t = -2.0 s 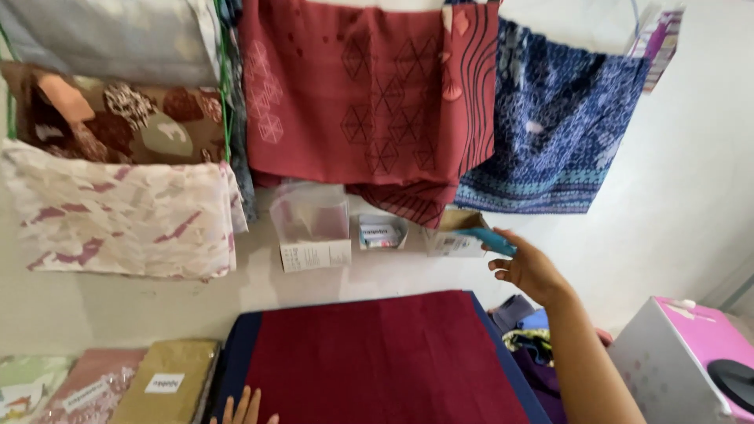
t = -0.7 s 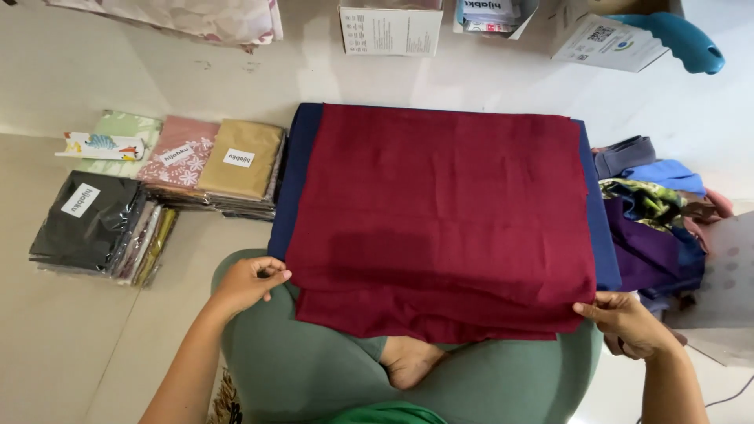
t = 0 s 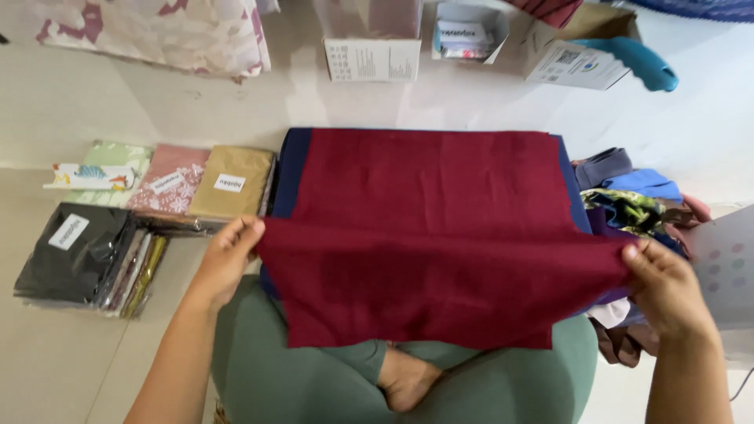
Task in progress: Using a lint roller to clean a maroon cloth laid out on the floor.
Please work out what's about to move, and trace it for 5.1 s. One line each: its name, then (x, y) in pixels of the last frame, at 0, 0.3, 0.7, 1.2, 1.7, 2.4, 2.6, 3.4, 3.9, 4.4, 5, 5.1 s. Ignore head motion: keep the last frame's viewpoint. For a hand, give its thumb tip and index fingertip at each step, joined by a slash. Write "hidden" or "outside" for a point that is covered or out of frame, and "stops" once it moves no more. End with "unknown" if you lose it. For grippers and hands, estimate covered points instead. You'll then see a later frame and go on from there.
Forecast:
maroon cloth: (430, 238) (438, 233) (424, 223) (416, 225) (417, 221) (411, 222) (408, 222) (418, 222) (432, 222) stops
blue-handled lint roller: (622, 52) (622, 52) (622, 52) (622, 52) (622, 52) (622, 52) (622, 52) (622, 52) (622, 52) (651, 41) (338, 162) (325, 146)
left hand: (261, 225)/(260, 234) (274, 125)/(276, 129) (304, 125)/(301, 130) (313, 138)/(307, 141) (277, 232)/(267, 253) (282, 241)/(277, 249) (284, 241)/(279, 248) (284, 241)/(281, 249) (308, 220)/(298, 197) (318, 219)/(306, 200) (307, 214)/(304, 197) (306, 215)/(303, 198)
right hand: (626, 250)/(628, 259) (641, 140)/(641, 153) (567, 134)/(569, 142) (551, 150)/(559, 159) (580, 282)/(580, 294) (538, 260)/(570, 253) (541, 261)/(542, 256) (556, 260)/(568, 258) (659, 113)/(683, 94) (649, 92)/(681, 51) (349, 181)/(345, 159) (334, 164)/(332, 144)

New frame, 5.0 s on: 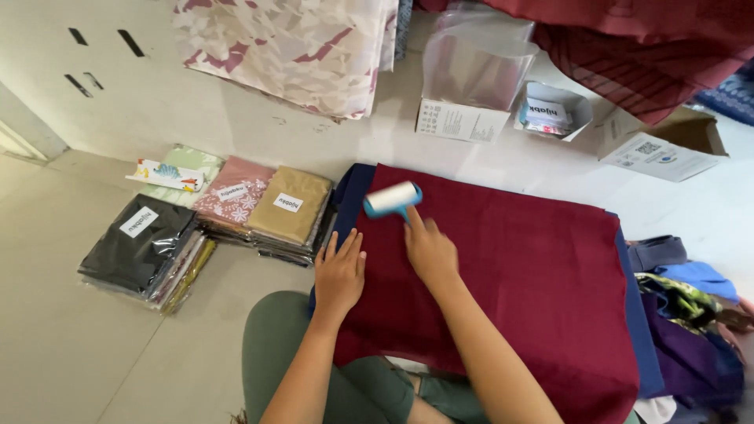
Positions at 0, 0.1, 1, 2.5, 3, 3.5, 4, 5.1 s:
blue-handled lint roller: (399, 207) (388, 189) (452, 205) (533, 349) (555, 224) (585, 358) (602, 251) (622, 264)
right hand: (407, 227)/(408, 206) (395, 209)/(395, 188) (453, 225)/(461, 208) (535, 394)/(555, 362) (548, 246)/(565, 229) (582, 407)/(603, 374) (597, 277)/(612, 260) (619, 291)/(635, 272)

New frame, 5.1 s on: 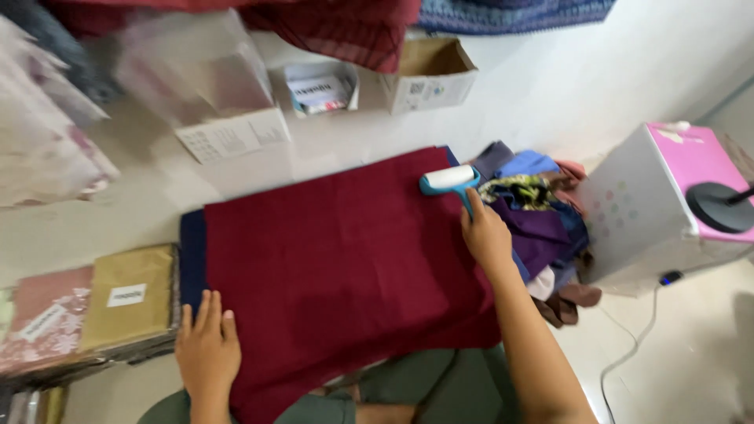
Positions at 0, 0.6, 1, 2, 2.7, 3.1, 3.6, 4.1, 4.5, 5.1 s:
maroon cloth: (344, 273) (344, 273) (344, 273) (344, 273) (355, 290) (351, 294) (353, 304) (357, 310) (341, 239) (351, 254)
blue-handled lint roller: (456, 188) (443, 158) (461, 72) (455, 86) stops
left hand: (226, 315)/(214, 292) (236, 295)/(223, 276) (234, 277)/(230, 265) (198, 408)/outside (237, 413)/(229, 410) (204, 419)/outside outside/(243, 420) outside/(219, 392) (156, 275)/(151, 231) (220, 346)/(216, 305)
right hand: (463, 212)/(468, 190) (474, 174)/(474, 148) (488, 100)/(487, 77) (519, 300)/(524, 313) (501, 319)/(512, 327) (516, 314)/(506, 310) (513, 319)/(510, 312) (533, 301)/(535, 289) (515, 152)/(512, 142) (502, 257)/(495, 244)

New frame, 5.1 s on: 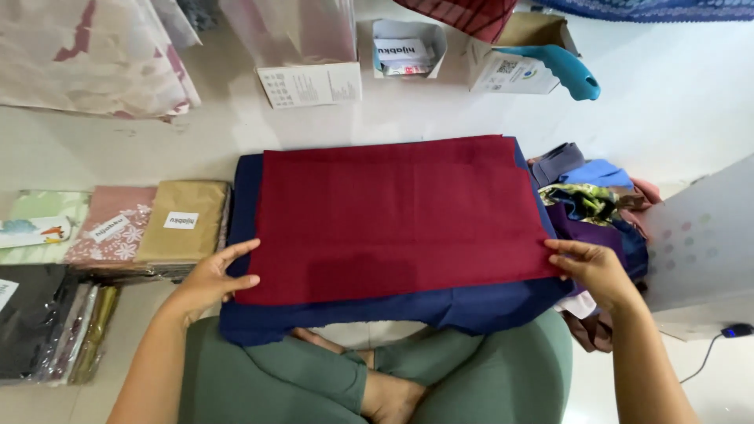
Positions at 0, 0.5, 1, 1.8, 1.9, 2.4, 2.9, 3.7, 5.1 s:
blue-handled lint roller: (554, 60) (554, 60) (539, 55) (333, 275) (305, 274) (527, 255) (379, 258) (554, 265) (562, 74)
left hand: (258, 280)/(259, 241) (259, 270)/(252, 241) (272, 257)/(272, 236) (266, 263)/(276, 242) (264, 259)/(273, 239) (280, 265)/(283, 247) (280, 267)/(282, 248) (279, 270)/(279, 249) (279, 279)/(281, 267)
right hand: (550, 258)/(545, 244) (566, 232)/(565, 221) (548, 73)/(573, 47) (364, 280)/(347, 262) (336, 278)/(314, 263) (562, 270)/(548, 241) (404, 262)/(385, 240) (602, 277)/(569, 255) (562, 186)/(553, 165)

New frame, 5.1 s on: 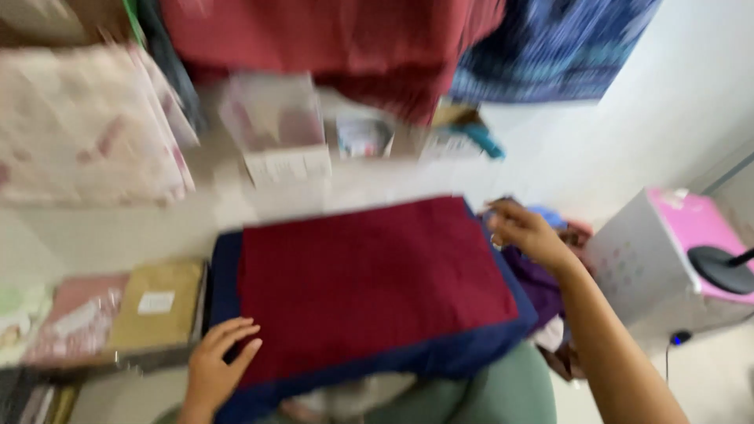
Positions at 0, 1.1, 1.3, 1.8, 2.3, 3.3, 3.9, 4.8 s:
maroon cloth: (371, 289) (366, 270) (359, 258) (360, 252) (358, 250) (357, 272) (352, 267) (360, 271)
left hand: (256, 342)/(257, 329) (243, 342)/(244, 337) (229, 293)/(229, 296) (253, 254)/(246, 251) (232, 265)/(225, 262) (244, 249)/(236, 247) (225, 248)/(222, 249) (237, 254)/(233, 259)
right hand: (492, 223)/(483, 208) (502, 294)/(499, 292) (496, 248)/(495, 253) (462, 224)/(470, 222) (477, 224)/(482, 224) (448, 217)/(453, 216) (446, 215)/(451, 214) (462, 202)/(466, 205)

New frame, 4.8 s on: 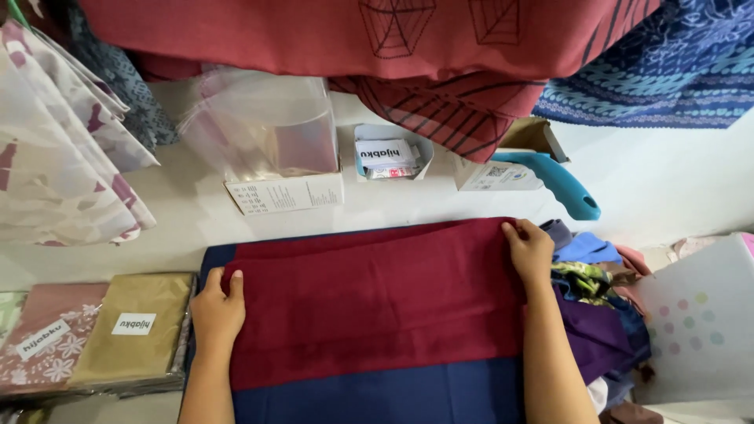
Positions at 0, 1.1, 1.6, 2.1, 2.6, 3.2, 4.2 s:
maroon cloth: (377, 306) (381, 305) (379, 300) (398, 305) (424, 348) outside (385, 342)
left hand: (234, 272)/(230, 275) (237, 254)/(227, 254) (249, 255)/(236, 254) (229, 269)/(215, 266) (131, 307)/(105, 298) unknown
right hand: (505, 225)/(509, 228) (486, 229)/(493, 226) (487, 227)/(496, 225) (542, 246)/(546, 228) (703, 244)/(707, 237) unknown

